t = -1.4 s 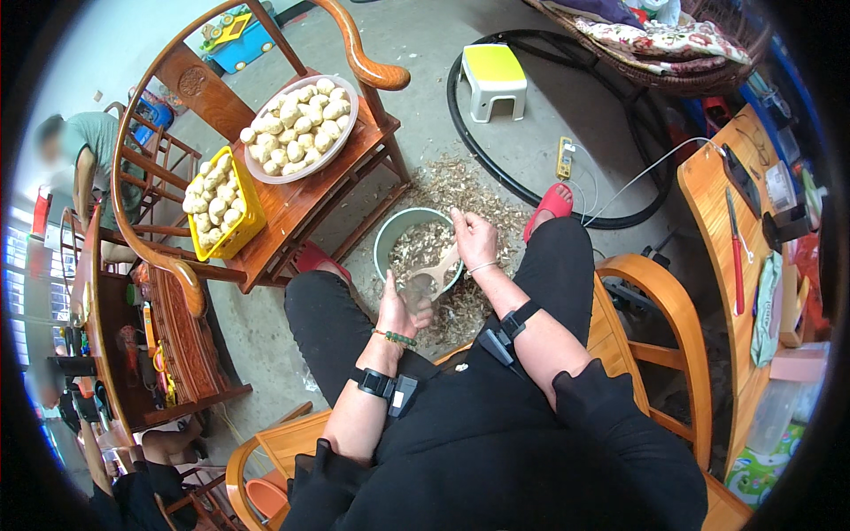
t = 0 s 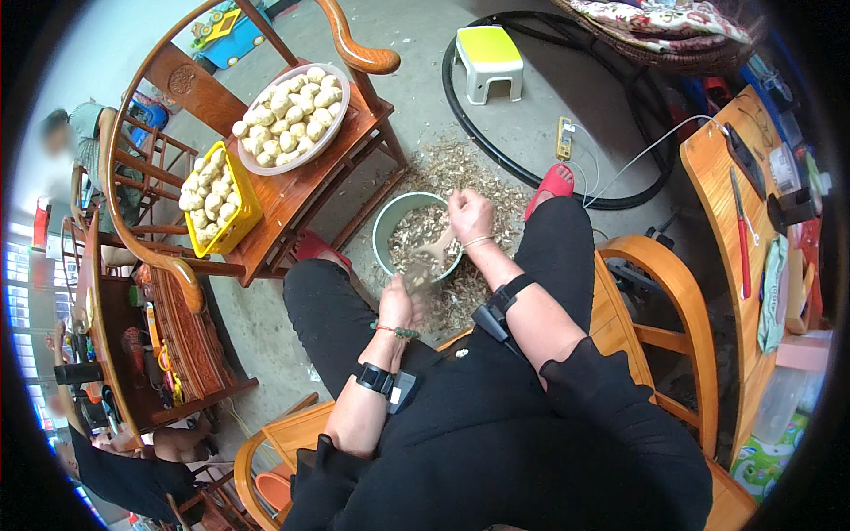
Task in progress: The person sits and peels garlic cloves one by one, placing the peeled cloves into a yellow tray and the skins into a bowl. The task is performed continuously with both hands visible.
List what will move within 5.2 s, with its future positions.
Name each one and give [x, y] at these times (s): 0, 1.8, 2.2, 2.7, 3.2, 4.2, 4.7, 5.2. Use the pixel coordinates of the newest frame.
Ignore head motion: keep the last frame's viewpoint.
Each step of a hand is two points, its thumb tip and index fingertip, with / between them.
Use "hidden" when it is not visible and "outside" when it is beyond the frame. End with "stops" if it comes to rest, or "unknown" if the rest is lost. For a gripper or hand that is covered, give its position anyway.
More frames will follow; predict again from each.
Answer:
beige vegetable peeler: [437, 248] [448, 240] [450, 236] [448, 238] [450, 236] [451, 236] [433, 260] [437, 253]
right hand: [452, 192]/[459, 207] [464, 189]/[469, 205] [468, 184]/[471, 200] [467, 184]/[471, 202] [468, 183]/[474, 200] [471, 184]/[476, 201] [443, 200]/[449, 214] [448, 194]/[454, 210]

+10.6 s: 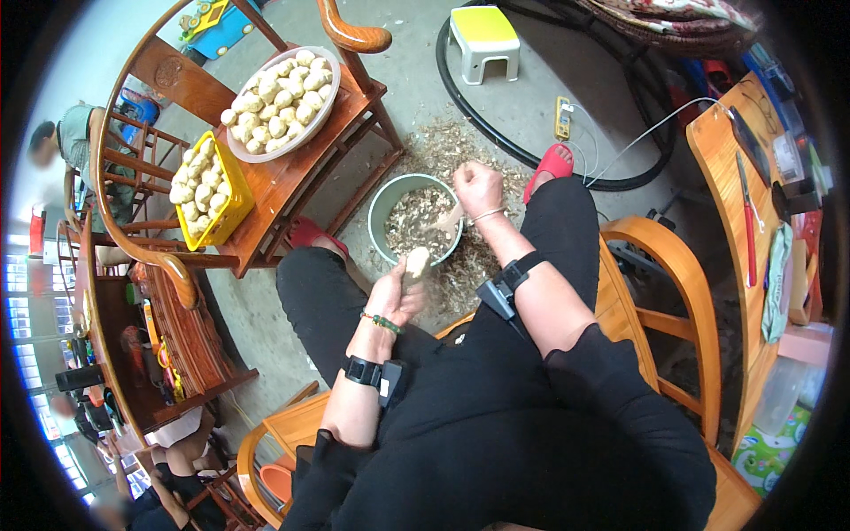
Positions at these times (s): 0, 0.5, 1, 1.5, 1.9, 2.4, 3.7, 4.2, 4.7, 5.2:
beige vegetable peeler: [452, 219] [437, 238] [443, 218] [434, 225] [437, 226] [442, 215] [440, 229] [435, 233] [451, 214] [459, 209]
small taro root: [416, 265] [417, 263] [383, 247] [413, 246] [415, 247] [383, 245] [409, 256] [410, 260] [415, 254] [414, 251]
left hand: [402, 257]/[417, 269] [404, 256]/[418, 272] [412, 251]/[403, 249] [412, 255]/[400, 234] [414, 256]/[403, 242] [401, 245]/[393, 243] [400, 252]/[415, 265] [402, 253]/[414, 267] [402, 251]/[417, 263] [400, 250]/[417, 261]

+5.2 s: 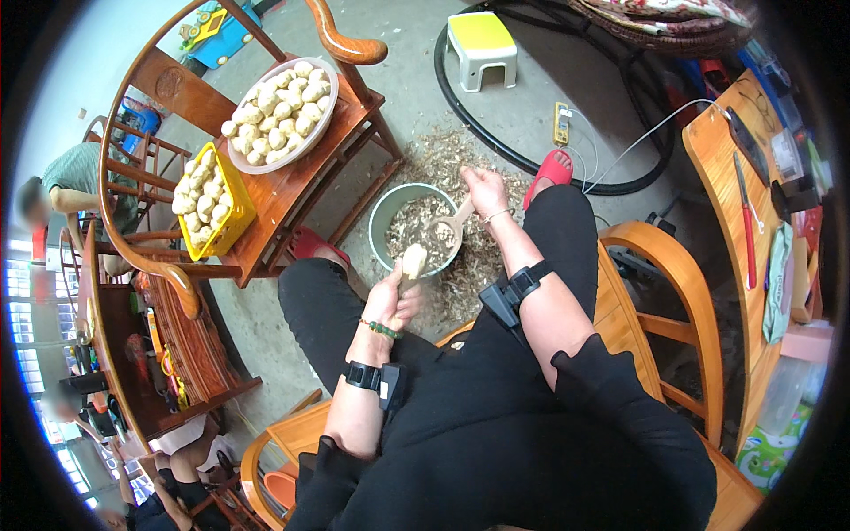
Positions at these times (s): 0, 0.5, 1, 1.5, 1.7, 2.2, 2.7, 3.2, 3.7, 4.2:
beige vegetable peeler: [457, 220] [442, 281] [435, 255] [433, 258] [448, 227] [446, 229] [452, 225] [453, 220] [444, 243] [449, 240]
left hand: [399, 262]/[416, 272] [430, 285]/[431, 274] [431, 288]/[427, 280] [427, 288]/[427, 281] [426, 288]/[425, 282] [423, 288]/[423, 284] [423, 288]/[423, 275] [428, 286]/[427, 266] [417, 284]/[409, 270] [416, 281]/[411, 268]
right hand: [459, 168]/[463, 188] [405, 249]/[416, 257] [435, 192]/[448, 207] [434, 192]/[445, 208] [458, 170]/[466, 186] [454, 173]/[463, 189] [461, 172]/[468, 186] [468, 167]/[475, 183] [445, 179]/[459, 196] [447, 183]/[458, 196]

